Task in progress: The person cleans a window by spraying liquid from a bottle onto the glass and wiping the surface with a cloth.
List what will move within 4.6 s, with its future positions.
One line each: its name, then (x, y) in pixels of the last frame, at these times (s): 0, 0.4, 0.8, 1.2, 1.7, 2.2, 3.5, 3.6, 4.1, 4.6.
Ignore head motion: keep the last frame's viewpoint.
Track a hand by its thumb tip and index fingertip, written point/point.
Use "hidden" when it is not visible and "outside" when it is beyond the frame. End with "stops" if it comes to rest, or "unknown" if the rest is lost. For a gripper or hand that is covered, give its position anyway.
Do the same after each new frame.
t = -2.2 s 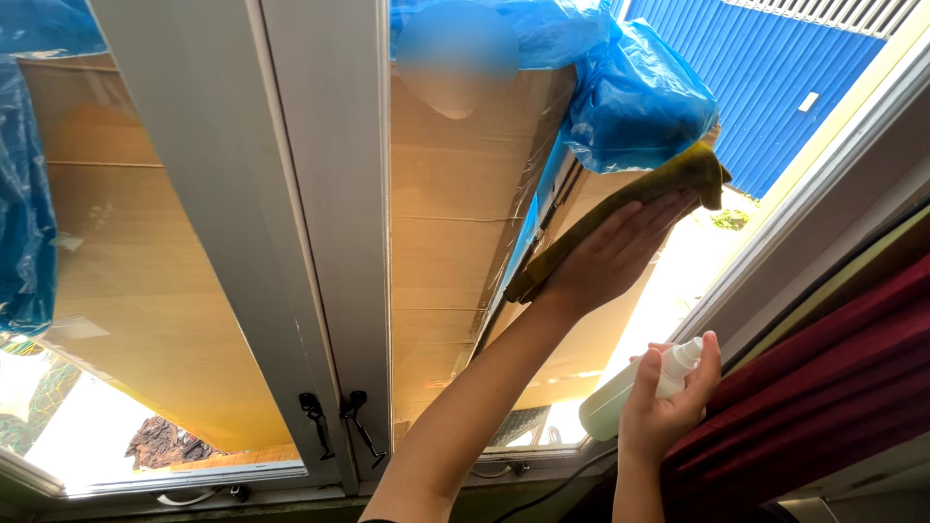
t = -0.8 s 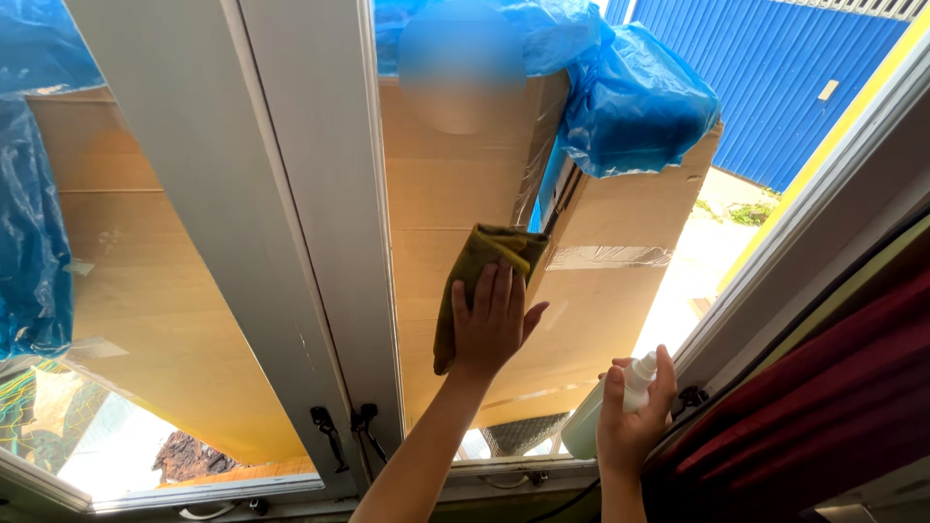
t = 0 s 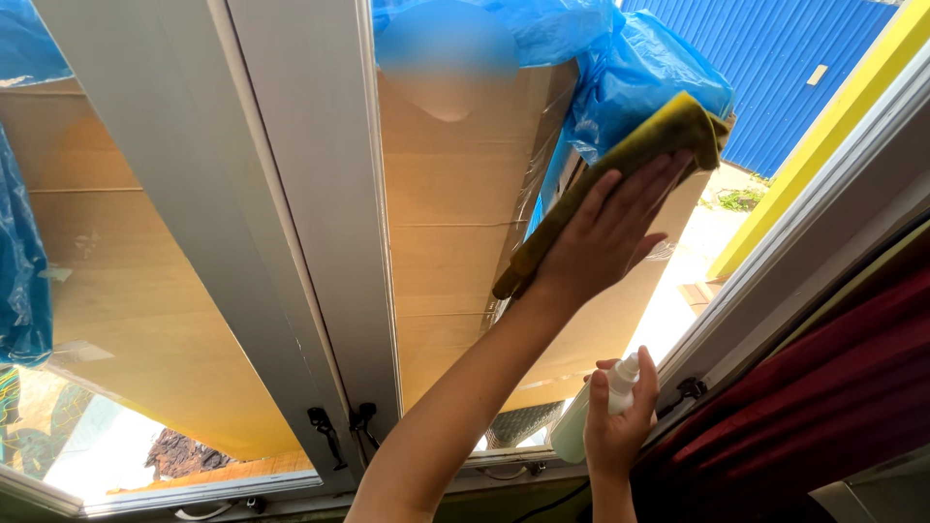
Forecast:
olive-yellow cleaning cloth: (613, 186) (599, 262) (569, 211) (477, 120) (473, 165) (554, 145) (622, 252) (612, 243) (548, 160) (594, 171)
white spray bottle: (596, 410) (590, 422) (595, 424) (579, 418) (578, 413) (591, 426) (642, 457) (648, 460) (647, 450) (642, 463)
left hand: (669, 230)/(670, 167) (627, 291)/(663, 255) (602, 246)/(635, 209) (501, 144)/(509, 100) (522, 193)/(514, 142) (580, 179)/(599, 122) (653, 282)/(689, 249) (642, 276)/(677, 241) (577, 196)/(609, 150) (633, 202)/(669, 148)
right hand: (599, 374)/(638, 351) (593, 386)/(632, 364) (604, 388)/(644, 367) (585, 381)/(621, 358) (583, 377)/(618, 354) (598, 390)/(635, 369) (652, 422)/(700, 404) (659, 424)/(706, 406) (657, 414)/(705, 395) (651, 427)/(697, 408)

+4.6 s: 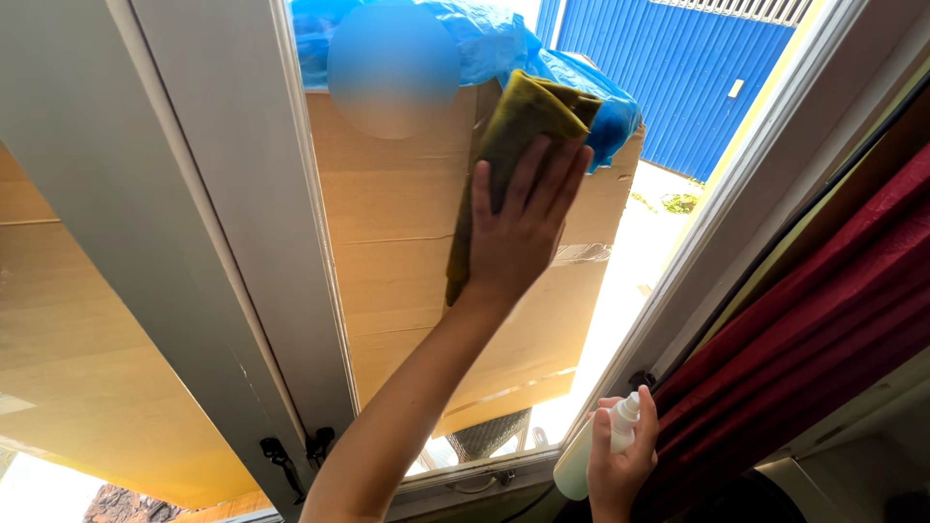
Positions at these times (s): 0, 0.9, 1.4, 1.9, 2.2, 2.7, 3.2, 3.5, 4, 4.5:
olive-yellow cleaning cloth: (519, 171) (548, 243) (495, 191) (483, 168) (532, 185) (554, 223) (473, 228) (474, 221) (503, 237) (553, 241)
white spray bottle: (596, 449) (601, 469) (608, 465) (592, 452) (596, 454) (597, 398) (579, 378) (577, 359) (581, 365) (597, 385)
left hand: (558, 198)/(580, 145) (559, 277)/(595, 247) (517, 219)/(519, 181) (509, 189)/(505, 148) (555, 212)/(555, 172) (573, 246)/(581, 211) (496, 246)/(503, 216) (502, 239)/(505, 208) (528, 258)/(531, 226) (578, 259)/(584, 229)
right hand: (601, 413)/(641, 390) (606, 432)/(649, 410) (614, 429)/(656, 406) (597, 418)/(634, 395) (597, 418)/(636, 389) (584, 356)/(632, 313) (557, 333)/(607, 280) (549, 311)/(611, 254) (558, 315)/(619, 257) (581, 335)/(640, 282)

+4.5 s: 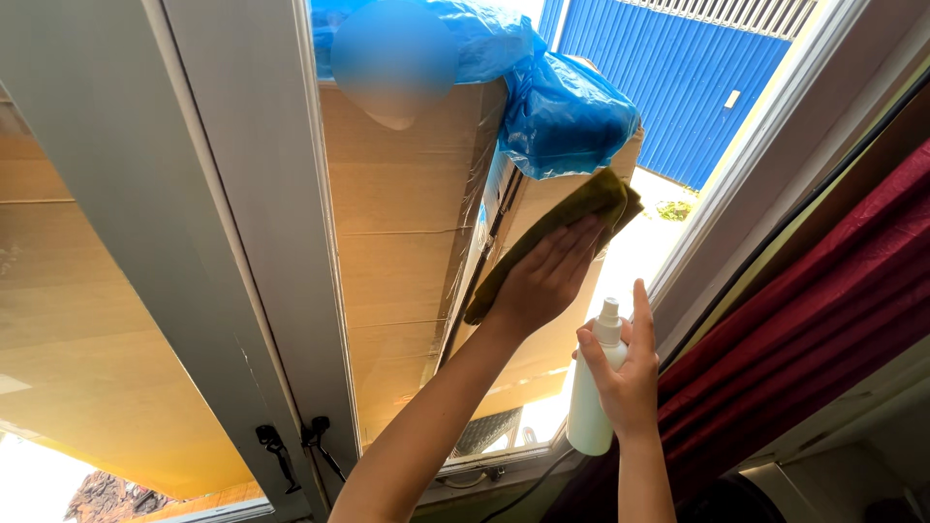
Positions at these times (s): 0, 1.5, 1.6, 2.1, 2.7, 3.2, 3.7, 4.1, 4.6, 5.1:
olive-yellow cleaning cloth: (557, 240) (546, 254) (524, 257) (545, 183) (567, 260) (440, 237) (568, 209) (546, 269) (425, 224) (366, 238)
white spray bottle: (596, 382) (587, 382) (588, 384) (593, 383) (588, 394) (580, 383) (591, 383) (597, 397) (557, 384) (493, 312)
left hand: (580, 258)/(587, 229) (567, 273)/(583, 244) (543, 278)/(557, 251) (566, 215)/(573, 180) (588, 280)/(603, 257) (471, 248)/(473, 221) (598, 234)/(603, 203) (569, 288)/(584, 260) (449, 243)/(451, 215) (392, 290)/(381, 254)
right hand: (582, 332)/(641, 282) (574, 338)/(627, 292) (575, 338)/(629, 295) (580, 339)/(636, 295) (579, 352)/(628, 311) (567, 343)/(619, 298) (586, 346)/(641, 304) (595, 361)/(649, 320) (550, 343)/(583, 313) (479, 268)/(513, 243)

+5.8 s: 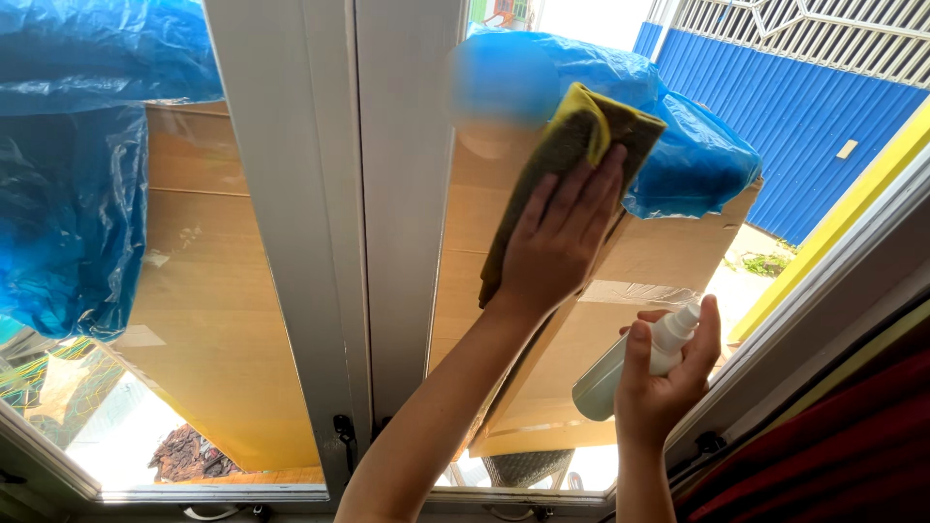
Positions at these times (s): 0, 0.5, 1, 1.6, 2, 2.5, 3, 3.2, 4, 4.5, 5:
olive-yellow cleaning cloth: (567, 177) (544, 266) (511, 173) (498, 227) (541, 140) (557, 285) (506, 192) (536, 153) (498, 322) (493, 272) (593, 249)
white spray bottle: (632, 365) (621, 394) (619, 409) (623, 410) (627, 405) (617, 411) (642, 420) (637, 414) (615, 428) (619, 424) (624, 427)
left hand: (599, 214)/(612, 165) (590, 304)/(601, 259) (581, 225)/(560, 157) (564, 263)/(547, 210) (604, 197)/(611, 130) (587, 332)/(619, 292) (559, 229)/(550, 177) (592, 194)/(596, 134) (534, 339)/(533, 309) (533, 286)/(522, 249) (628, 276)/(633, 234)
right hand: (638, 324)/(706, 300) (626, 354)/(691, 329) (624, 368)/(688, 341) (623, 370)/(683, 342) (630, 369)/(692, 343) (619, 380)/(676, 354) (646, 388)/(712, 366) (643, 385)/(709, 361) (620, 397)/(677, 373) (624, 394)/(686, 371) (631, 400)/(688, 376)

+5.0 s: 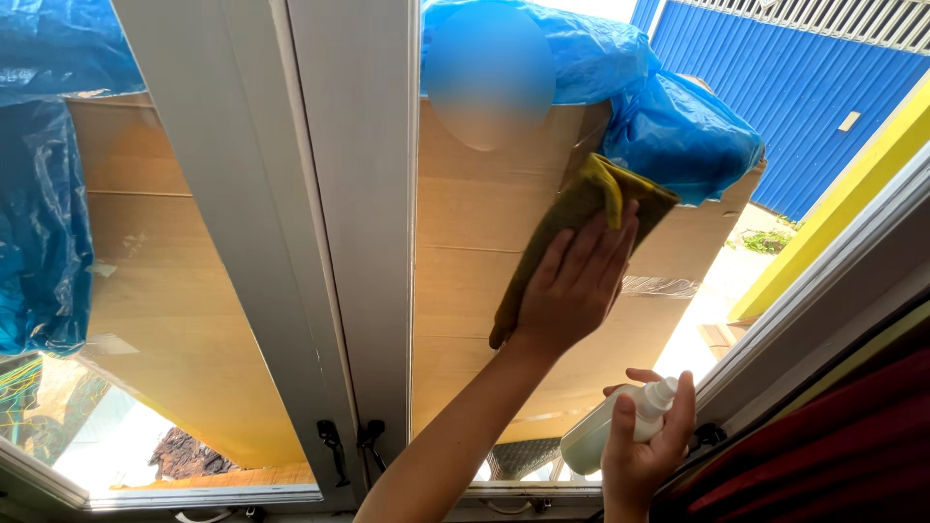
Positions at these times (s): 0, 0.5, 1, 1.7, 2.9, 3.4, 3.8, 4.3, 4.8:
olive-yellow cleaning cloth: (581, 237) (511, 287) (454, 281) (472, 285) (458, 335) (572, 270) (611, 299) (472, 323) (552, 281)
white spray bottle: (616, 427) (610, 432) (597, 429) (605, 441) (646, 450) (665, 433) (667, 437) (644, 444) (667, 447)
left hand: (620, 265)/(625, 219) (539, 310)/(548, 276) (456, 332)/(455, 290) (513, 299)/(491, 264) (504, 343)/(481, 315) (631, 291)/(607, 244) (650, 330)/(654, 292) (517, 342)/(494, 311) (612, 301)/(580, 258)
right hand: (624, 398)/(685, 371) (616, 399)/(667, 375) (592, 385)/(627, 366) (606, 403)/(656, 380) (648, 414)/(705, 394) (672, 403)/(738, 387) (676, 406)/(740, 388) (648, 412)/(703, 390) (673, 419)/(729, 398)

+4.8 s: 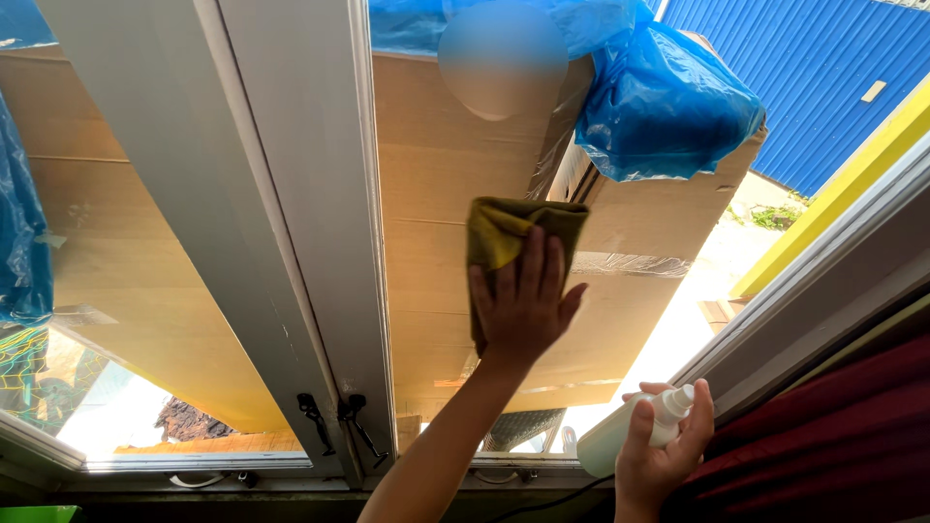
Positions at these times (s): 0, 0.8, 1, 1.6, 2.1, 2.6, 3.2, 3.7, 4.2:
olive-yellow cleaning cloth: (520, 261) (501, 326) (448, 320) (490, 272) (591, 296) (474, 321) (482, 274) (598, 284) (478, 319)
white spray bottle: (632, 431) (636, 442) (635, 448) (663, 441) (653, 437) (650, 443) (645, 440) (651, 443) (634, 460)
left hand: (582, 282)/(549, 237) (541, 344)/(537, 317) (492, 338)/(473, 309) (553, 296)/(512, 263) (620, 322)/(630, 288) (504, 340)/(497, 314) (549, 300)/(503, 265) (626, 310)/(642, 277) (504, 340)/(498, 313)
right hand: (640, 403)/(698, 383) (646, 412)/(706, 394) (644, 416)/(704, 399) (674, 415)/(740, 400) (660, 411)/(719, 394) (657, 416)/(717, 399) (652, 415)/(710, 398) (658, 421)/(716, 403) (641, 433)/(695, 413)

